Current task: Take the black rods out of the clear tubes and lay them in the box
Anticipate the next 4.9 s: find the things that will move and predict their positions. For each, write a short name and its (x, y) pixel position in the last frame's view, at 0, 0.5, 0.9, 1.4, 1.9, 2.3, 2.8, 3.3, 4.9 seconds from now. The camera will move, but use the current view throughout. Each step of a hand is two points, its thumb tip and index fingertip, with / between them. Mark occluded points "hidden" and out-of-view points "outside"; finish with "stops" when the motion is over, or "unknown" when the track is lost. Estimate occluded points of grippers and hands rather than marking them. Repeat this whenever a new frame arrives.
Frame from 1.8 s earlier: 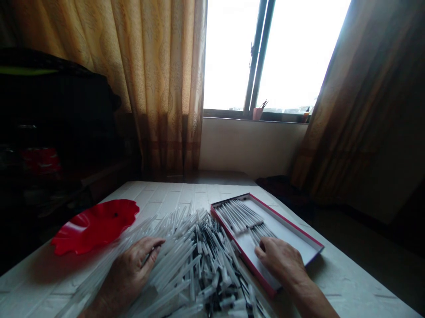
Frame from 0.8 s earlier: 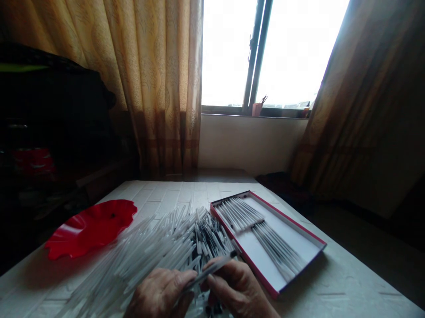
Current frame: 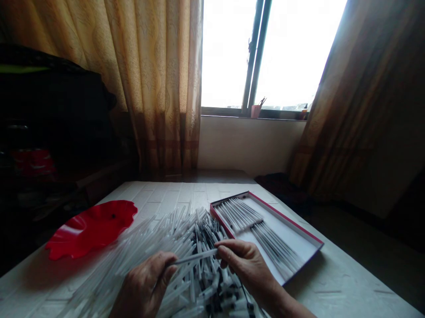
clear plastic pen tube: (194, 258) (193, 263) (195, 257) (196, 265) (197, 267) (197, 269) (194, 259) (169, 248) (198, 294)
thin black rod: (240, 284) (242, 284) (238, 267) hidden hidden hidden (234, 259) (229, 227) hidden
left hand: (175, 272)/(177, 264) (182, 275)/(181, 267) (176, 273)/(177, 265) (176, 274)/(180, 269) (178, 276)/(181, 274) (178, 276)/(182, 274) (175, 274)/(177, 267) (165, 259)/(163, 250) unknown
right hand: (216, 248)/(212, 248) (220, 252)/(217, 250) (227, 249)/(222, 245) (230, 259)/(225, 261) (225, 257)/(219, 259) (222, 265)/(215, 268) (228, 246)/(223, 247) (239, 235)/(237, 231) (204, 297)/(212, 303)

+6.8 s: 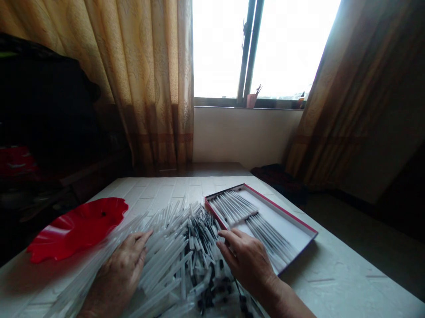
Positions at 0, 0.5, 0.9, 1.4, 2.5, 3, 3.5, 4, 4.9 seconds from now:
clear plastic pen tube: hidden hidden hidden (253, 230) (190, 259) (189, 255) (188, 256) (186, 256) (185, 254)
left hand: (143, 247)/(153, 231) (148, 251)/(154, 235) (150, 254)/(155, 239) (151, 257)/(156, 242) unknown
right hand: (220, 241)/(216, 235) (255, 218)/(251, 217) (257, 231)/(256, 235) (255, 234)/(251, 235) (212, 245)/(208, 248) (216, 240)/(209, 238) stops

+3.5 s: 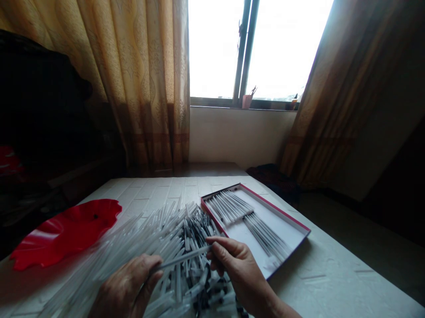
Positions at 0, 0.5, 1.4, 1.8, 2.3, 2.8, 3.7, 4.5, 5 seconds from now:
left hand: (159, 279)/(160, 264) (160, 279)/(160, 260) (155, 277)/(156, 256) (152, 276)/(156, 262) (156, 280)/(156, 256) (151, 273)/(156, 263) (158, 276)/(159, 262) (156, 277)/(159, 265) (158, 277)/(160, 266)
right hand: (212, 242)/(204, 240) (213, 240)/(207, 240) (211, 241)/(205, 242) (211, 241)/(205, 242) (211, 241)/(205, 243) (209, 243)/(203, 245) (211, 242)/(204, 245) (208, 244)/(203, 247) (207, 245)/(202, 249)

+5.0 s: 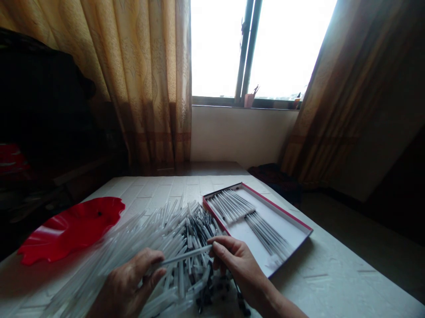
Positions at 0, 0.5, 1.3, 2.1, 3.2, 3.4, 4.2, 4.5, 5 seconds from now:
clear plastic pen tube: (183, 257) (184, 258) (184, 258) (179, 252) (183, 259) (183, 259) (157, 241) (159, 243) (169, 248)
thin black rod: hidden hidden hidden hidden hidden hidden (216, 219) (212, 229) (183, 256)
left hand: (162, 273)/(164, 262) (164, 276)/(166, 264) (162, 273)/(167, 263) (160, 271)/(160, 258) (163, 273)/(167, 264) (162, 273)/(166, 263) (146, 260)/(146, 247) (147, 259)/(148, 247) (157, 266)/(158, 253)
right hand: (210, 242)/(205, 246) (209, 242)/(206, 247) (207, 245)/(204, 248) (210, 248)/(205, 247) (210, 250)/(204, 248) (208, 251)/(205, 248) (238, 217)/(237, 216) (228, 228)/(226, 226) (208, 256)/(200, 260)

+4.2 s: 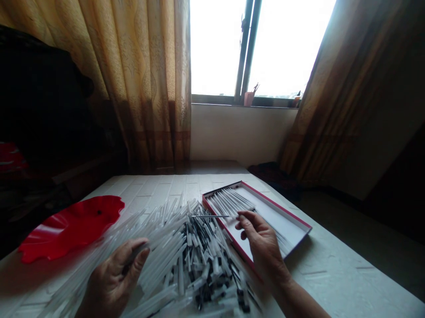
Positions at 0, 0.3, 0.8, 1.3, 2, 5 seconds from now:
clear plastic pen tube: (156, 238) (159, 241) (168, 246) (184, 257) (187, 260) (215, 263)
thin black rod: (215, 216) (212, 227) (183, 254) (180, 254) stops
left hand: (145, 257)/(146, 245) (147, 257)/(148, 245) (157, 264)/(158, 251) (162, 272)/(167, 260) (165, 271)/(170, 265) (171, 283)/outside
right hand: (238, 215)/(236, 214) (227, 226)/(225, 223) (207, 254)/(200, 257) (210, 249)/(202, 246) (214, 244)/(203, 252) (215, 245)/(203, 260)

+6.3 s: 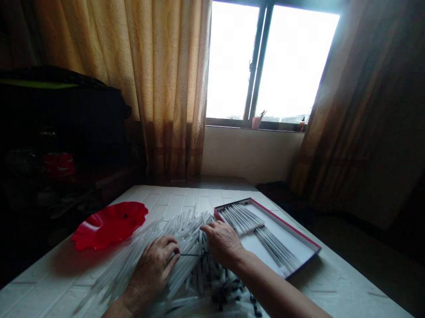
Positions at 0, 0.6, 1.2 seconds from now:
left hand: (176, 253)/(179, 254) (174, 245)/(175, 252) (189, 259)/(187, 265)
right hand: (210, 236)/(200, 234) (244, 245)/(235, 243) (266, 238)/(258, 234)

